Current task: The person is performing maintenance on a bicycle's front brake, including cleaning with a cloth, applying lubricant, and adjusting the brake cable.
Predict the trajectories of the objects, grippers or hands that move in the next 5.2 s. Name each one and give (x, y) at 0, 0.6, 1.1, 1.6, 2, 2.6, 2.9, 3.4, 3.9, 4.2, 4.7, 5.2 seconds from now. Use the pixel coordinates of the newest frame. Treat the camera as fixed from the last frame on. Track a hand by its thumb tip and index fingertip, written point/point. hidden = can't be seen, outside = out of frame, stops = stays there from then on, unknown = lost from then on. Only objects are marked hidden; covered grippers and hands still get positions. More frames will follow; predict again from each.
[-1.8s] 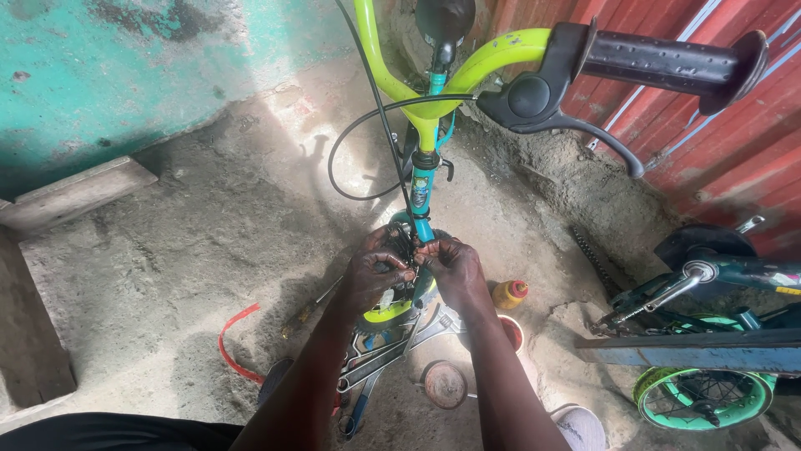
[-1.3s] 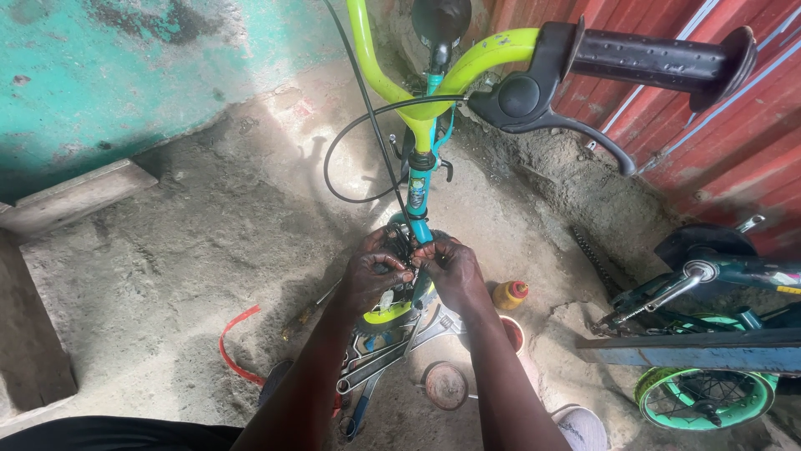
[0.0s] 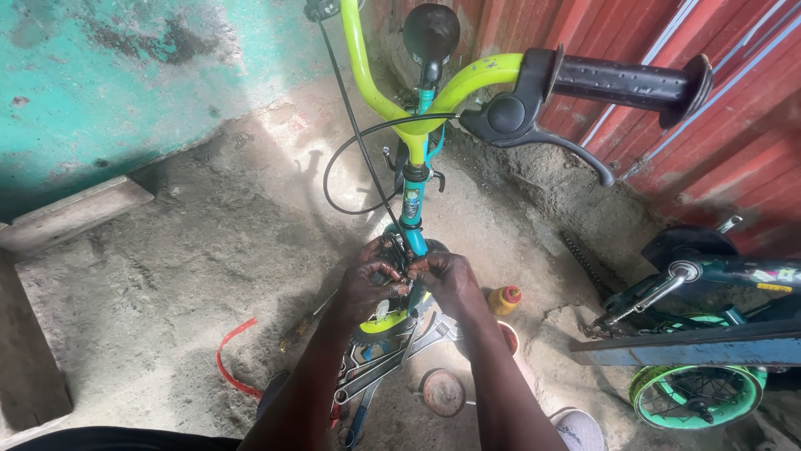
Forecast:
teal children's bicycle with lime-green handlebars: (413, 197) (419, 195) (417, 197) (422, 197) (408, 200) (383, 194) (387, 192) (397, 194) (404, 194) (406, 193) (414, 192) (421, 193)
left hand: (407, 291)/(396, 283) (403, 287)/(384, 256) (420, 289)/(384, 238) (413, 282)/(387, 240) (413, 287)/(380, 263) (408, 281)/(371, 266) (412, 273)/(374, 265) (410, 272)/(380, 264) (420, 273)/(387, 265) (425, 272)/(388, 265) stops
right hand: (417, 277)/(411, 273) (415, 287)/(415, 288) (413, 290)/(411, 295) (416, 291)/(417, 299) (418, 288)/(422, 297) (415, 274)/(417, 280) (424, 275)/(428, 281) (432, 277)/(435, 284) (439, 278)/(439, 285) (442, 274)/(439, 279) (527, 218)/(528, 214) (483, 151)/(479, 125)

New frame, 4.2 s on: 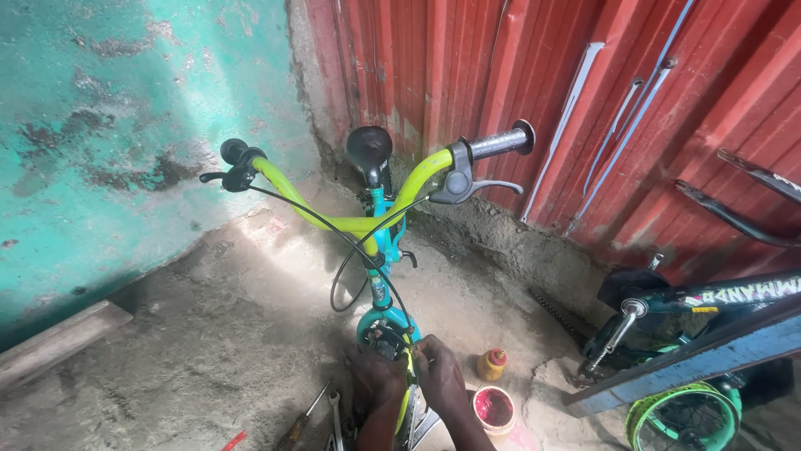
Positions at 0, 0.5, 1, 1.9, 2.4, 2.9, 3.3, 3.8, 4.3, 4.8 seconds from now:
teal children's bicycle with lime-green handlebars: (378, 283) (386, 280) (392, 281) (397, 276) (392, 290) (371, 291) (385, 280) (381, 280) (366, 282) (372, 285)
left hand: (405, 355)/(368, 353) (405, 354)/(369, 357) (407, 359)/(371, 356) (423, 353)/(382, 350) (415, 369)/(394, 338) (357, 330)/(353, 324) (329, 205)/(343, 193) (310, 181)/(326, 166) (253, 170)/(265, 164) (266, 177)/(265, 180)
right hand: (419, 355)/(417, 360) (478, 296)/(478, 292) (427, 254)/(422, 236) (359, 208)/(365, 174) (328, 184)/(338, 180) (341, 171)/(349, 178) (344, 170)/(353, 171) (327, 144)/(335, 157) (294, 183)/(293, 158) (298, 179)/(303, 179)

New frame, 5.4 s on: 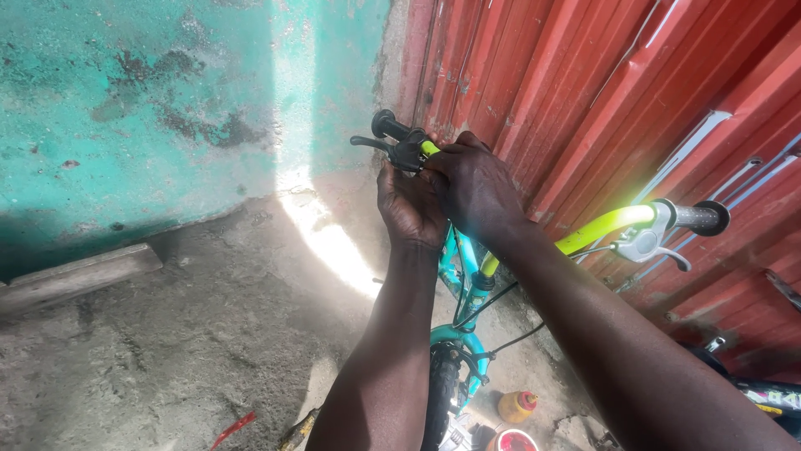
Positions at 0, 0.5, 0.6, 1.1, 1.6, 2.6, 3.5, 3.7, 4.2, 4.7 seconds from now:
teal children's bicycle with lime-green handlebars: (477, 299) (475, 301) (478, 300) (477, 303) (464, 298) (450, 290) (457, 297) stops
left hand: (383, 153)/(400, 141) (379, 148)/(406, 134) (384, 145)/(410, 131) (374, 162)/(418, 150) (419, 301)/(413, 294) (469, 376)/(411, 334) (452, 379)/(414, 356) (451, 379)/(417, 356) (452, 379)/(418, 356) (431, 372)/(418, 360)
right hand: (427, 178)/(427, 178) (427, 177)/(428, 189) (432, 175)/(429, 188) (679, 270)/(665, 264) (487, 361)/(485, 346) (474, 382)/(469, 376) (467, 390)/(474, 388) (472, 385)/(472, 391) (471, 387)/(483, 387) (471, 380)/(472, 395)

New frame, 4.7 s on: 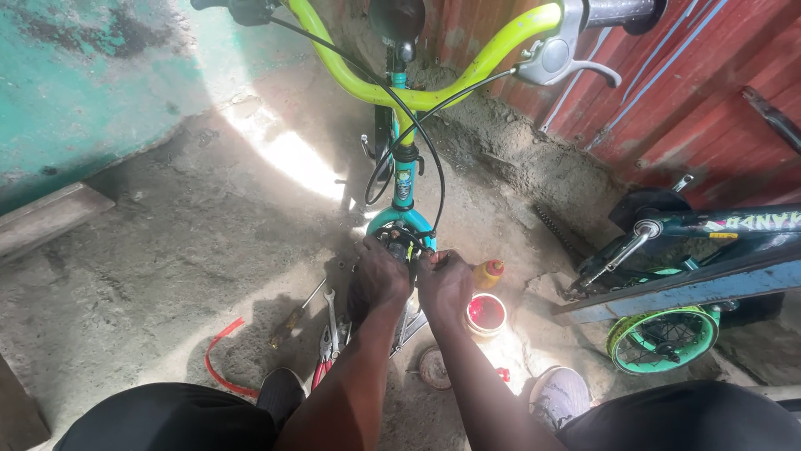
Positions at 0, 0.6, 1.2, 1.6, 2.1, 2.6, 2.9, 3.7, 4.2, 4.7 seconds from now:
teal children's bicycle with lime-green handlebars: (404, 178) (407, 178) (402, 180) (402, 178) (400, 178) (396, 178) (398, 179) (389, 177) stops
left hand: (391, 257)/(376, 249) (389, 256)/(377, 248) (387, 261)/(372, 248) (389, 263)/(369, 245) (401, 259)/(371, 246) (413, 258)/(371, 247) (418, 259)/(371, 247) (388, 256)/(367, 246) (391, 259)/(368, 245) (370, 248)/(372, 248)
right hand: (426, 257)/(428, 269) (429, 251)/(422, 271) (430, 248)/(418, 254) (429, 247)/(417, 254) (426, 253)/(419, 263) (414, 262)/(424, 246) (418, 257)/(419, 249) (412, 253)/(425, 263) (416, 250)/(415, 262) (419, 248)/(411, 263)

